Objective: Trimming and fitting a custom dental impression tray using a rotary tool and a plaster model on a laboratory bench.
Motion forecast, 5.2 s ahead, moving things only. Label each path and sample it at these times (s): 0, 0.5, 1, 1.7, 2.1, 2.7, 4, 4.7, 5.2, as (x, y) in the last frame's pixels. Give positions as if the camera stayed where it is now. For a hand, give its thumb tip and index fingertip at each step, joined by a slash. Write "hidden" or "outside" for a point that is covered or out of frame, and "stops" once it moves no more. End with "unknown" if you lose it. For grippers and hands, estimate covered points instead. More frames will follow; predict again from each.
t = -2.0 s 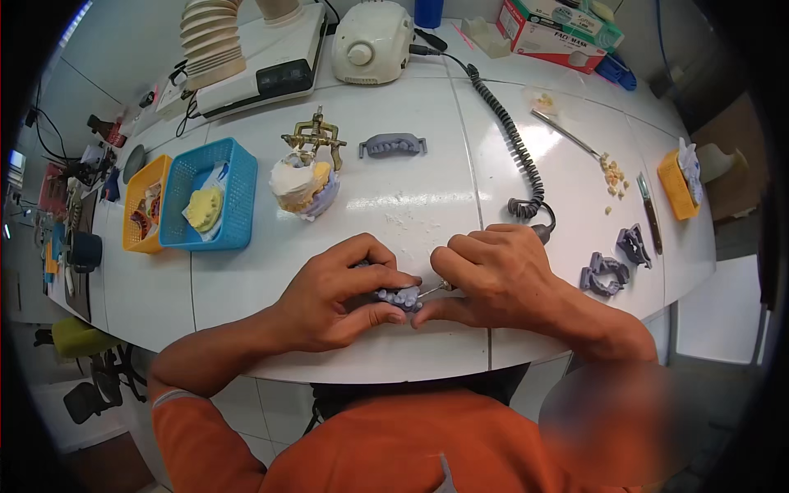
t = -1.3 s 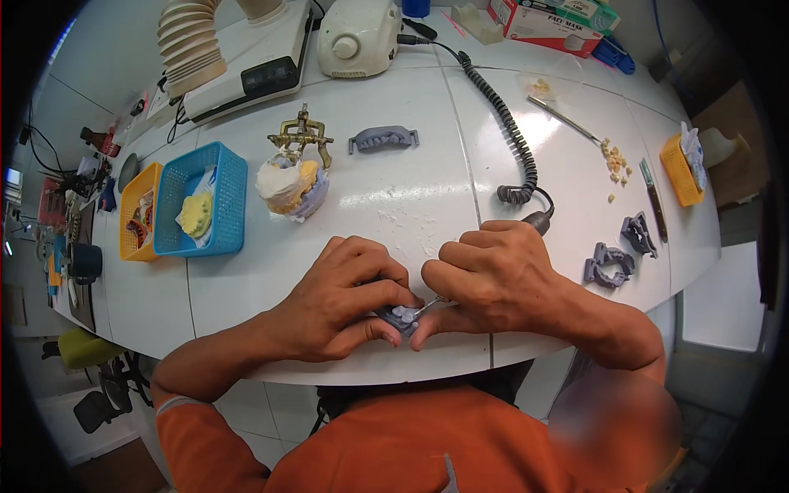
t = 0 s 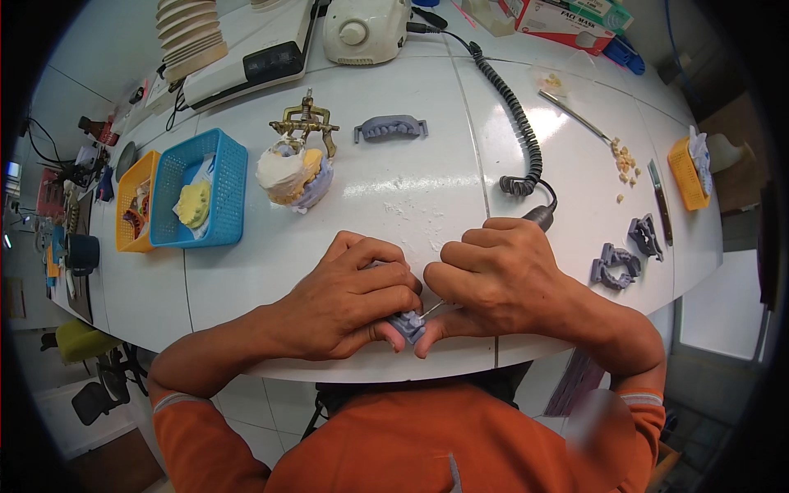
gray dental arch model: (404, 322) (405, 324) (406, 325) (406, 325) (405, 325) (406, 327) (406, 330) (406, 327) (398, 303)
left hand: (410, 355)/(406, 311) (411, 357)/(403, 312) (410, 359)/(403, 314) (408, 359)/(403, 313) (407, 360)/(404, 313) (406, 356)/(406, 313) (407, 364)/(403, 314) (406, 359)/(403, 312) (405, 333)/(404, 295)

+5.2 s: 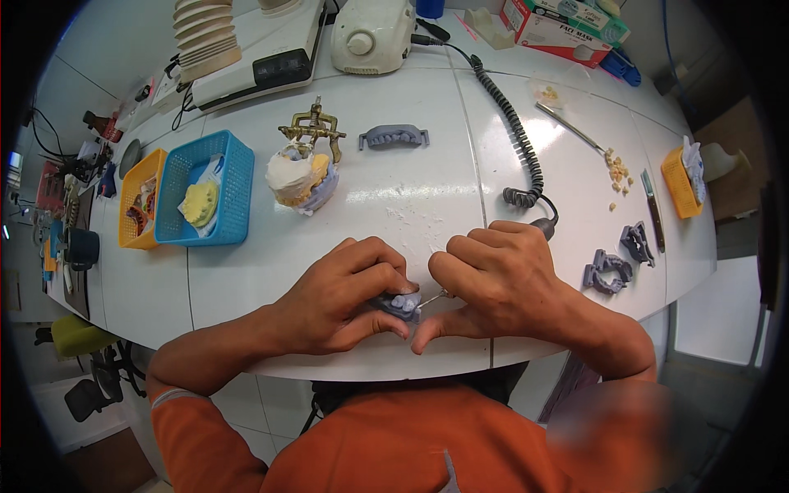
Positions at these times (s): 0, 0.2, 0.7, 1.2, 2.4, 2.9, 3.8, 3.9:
gray dental arch model: (397, 304) (394, 300) (395, 303) (387, 295) (359, 184) (353, 194) (383, 262) (381, 264)
rotary handpiece with coiled cord: (492, 260) (491, 257) (498, 254) (493, 251) (559, 162) (572, 144) (492, 232) (489, 231)
left hand: (403, 334)/(403, 297) (401, 330)/(402, 290) (406, 332)/(404, 292) (404, 329)/(405, 286) (375, 209)/(367, 170) (377, 209)/(377, 169) (395, 285)/(397, 256) (394, 287)/(397, 258)
right hand: (414, 342)/(465, 283) (413, 339)/(465, 282) (420, 333)/(474, 276) (415, 313)/(464, 265) (498, 129)/(538, 139) (497, 111)/(538, 107) (420, 272)/(441, 232) (414, 285)/(442, 239)

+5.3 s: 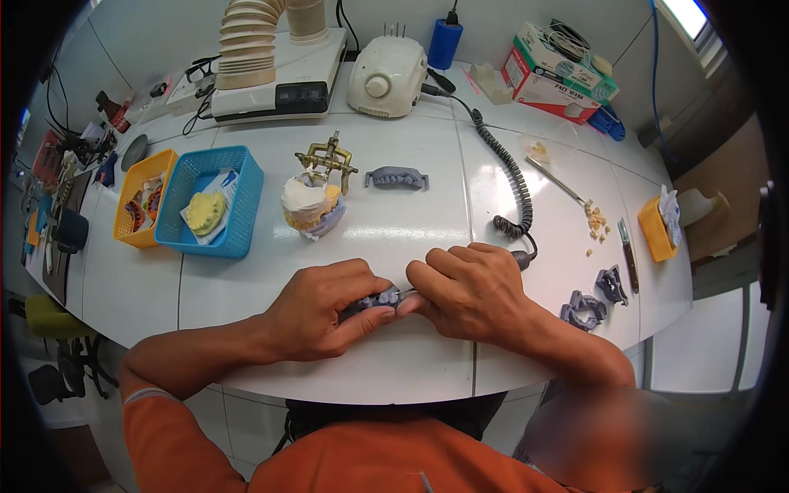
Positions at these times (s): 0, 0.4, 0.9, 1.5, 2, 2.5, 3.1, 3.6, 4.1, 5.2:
left hand: (387, 317)/(388, 294) (388, 319)/(389, 294) (386, 321)/(388, 296) (387, 322)/(388, 295) (387, 322)/(388, 295) (387, 323)/(388, 296) (387, 324)/(389, 296) (386, 325)/(389, 297) (383, 312)/(400, 275) (372, 323)/(398, 292)
right hand: (398, 303)/(427, 284) (401, 302)/(431, 287) (399, 307)/(431, 289) (403, 299)/(431, 287) (406, 301)/(431, 289) (409, 299)/(430, 289) (406, 302)/(432, 291) (406, 303)/(432, 290) (399, 301)/(440, 272) (391, 314)/(425, 285)

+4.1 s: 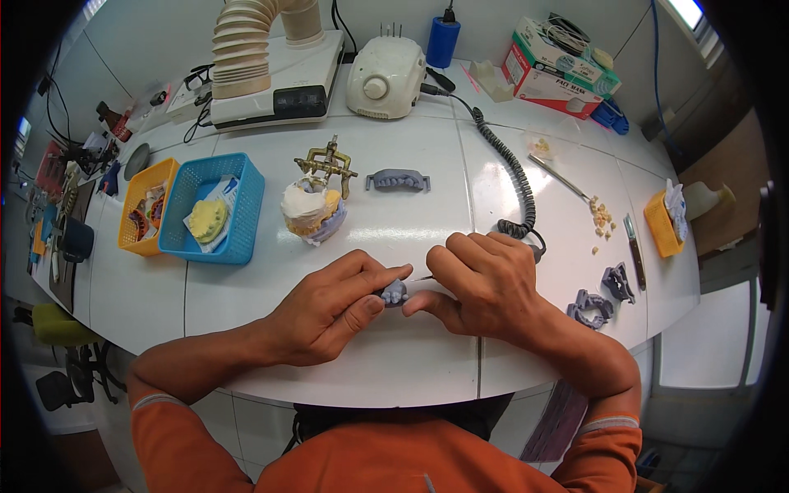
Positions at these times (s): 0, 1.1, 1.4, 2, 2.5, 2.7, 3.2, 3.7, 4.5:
gray dental arch model: (391, 293) (382, 311) stops
rotary handpiece with coiled cord: (483, 265) (470, 280) stops
left hand: (386, 315)/(403, 277) (376, 326)/(401, 295) (384, 331)/(400, 293) (385, 334)/(400, 303) stops
right hand: (402, 303)/(443, 273) (394, 317)/(429, 287) (396, 316)/(431, 292) stops

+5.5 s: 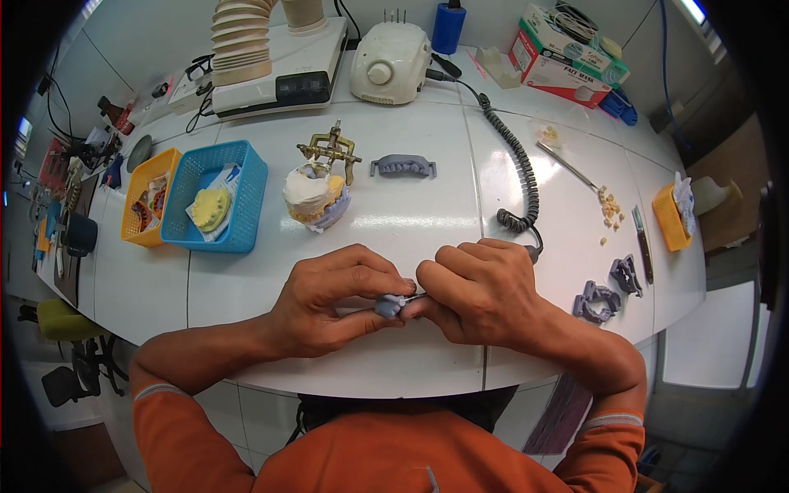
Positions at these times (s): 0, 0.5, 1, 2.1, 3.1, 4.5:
gray dental arch model: (388, 304) (390, 305) (389, 305) (390, 305) (390, 306) (402, 291)

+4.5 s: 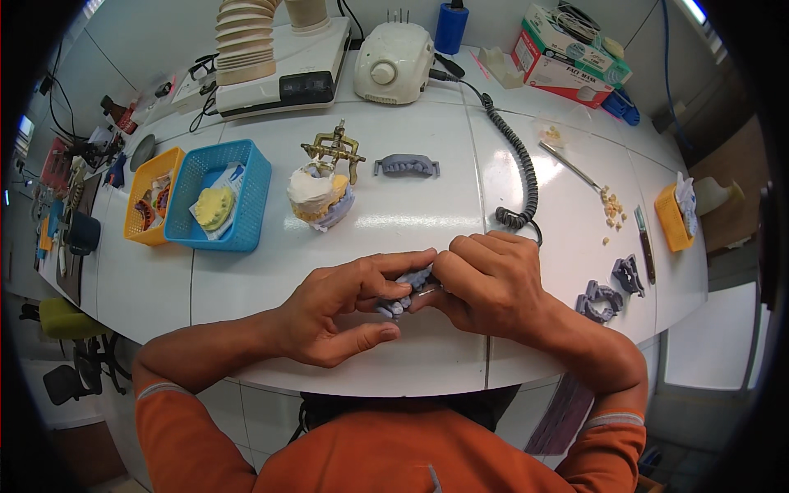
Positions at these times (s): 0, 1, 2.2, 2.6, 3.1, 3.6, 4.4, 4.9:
gray dental arch model: (406, 290) (397, 279) (388, 308) stops
left hand: (394, 337)/(402, 299) (401, 353)/(393, 293) (404, 356)/(399, 306) stops
right hand: (415, 300)/(446, 276) (408, 317)/(445, 284) (412, 320)/(448, 293) stops

